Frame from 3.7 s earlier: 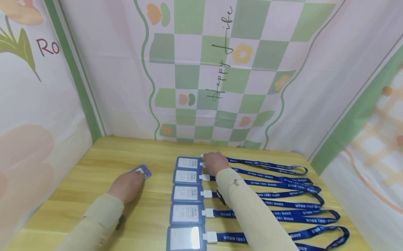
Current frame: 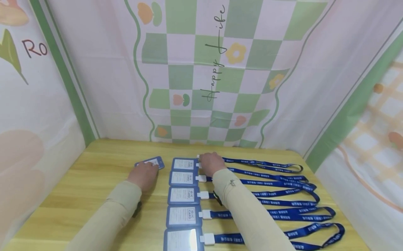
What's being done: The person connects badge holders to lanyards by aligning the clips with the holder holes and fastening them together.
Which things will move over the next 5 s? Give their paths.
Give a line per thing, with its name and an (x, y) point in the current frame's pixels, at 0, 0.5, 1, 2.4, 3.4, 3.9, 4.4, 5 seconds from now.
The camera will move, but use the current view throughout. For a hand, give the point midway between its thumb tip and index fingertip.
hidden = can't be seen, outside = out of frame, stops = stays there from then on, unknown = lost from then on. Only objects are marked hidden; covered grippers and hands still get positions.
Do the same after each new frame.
blue badge holder: (150, 165) (151, 163) (153, 161) (158, 155) (163, 152) (168, 151) (171, 152) (174, 152)
left hand: (164, 172) (165, 172) (168, 169) (171, 164) (175, 158) (181, 157) (184, 157) (187, 158)

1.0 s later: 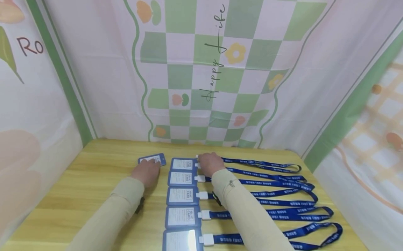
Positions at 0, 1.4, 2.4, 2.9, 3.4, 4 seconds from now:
blue badge holder: (152, 161) (157, 155) (161, 152) (166, 151) (169, 152) (173, 152)
left hand: (166, 169) (170, 164) (174, 158) (180, 157) (183, 157) (186, 158)

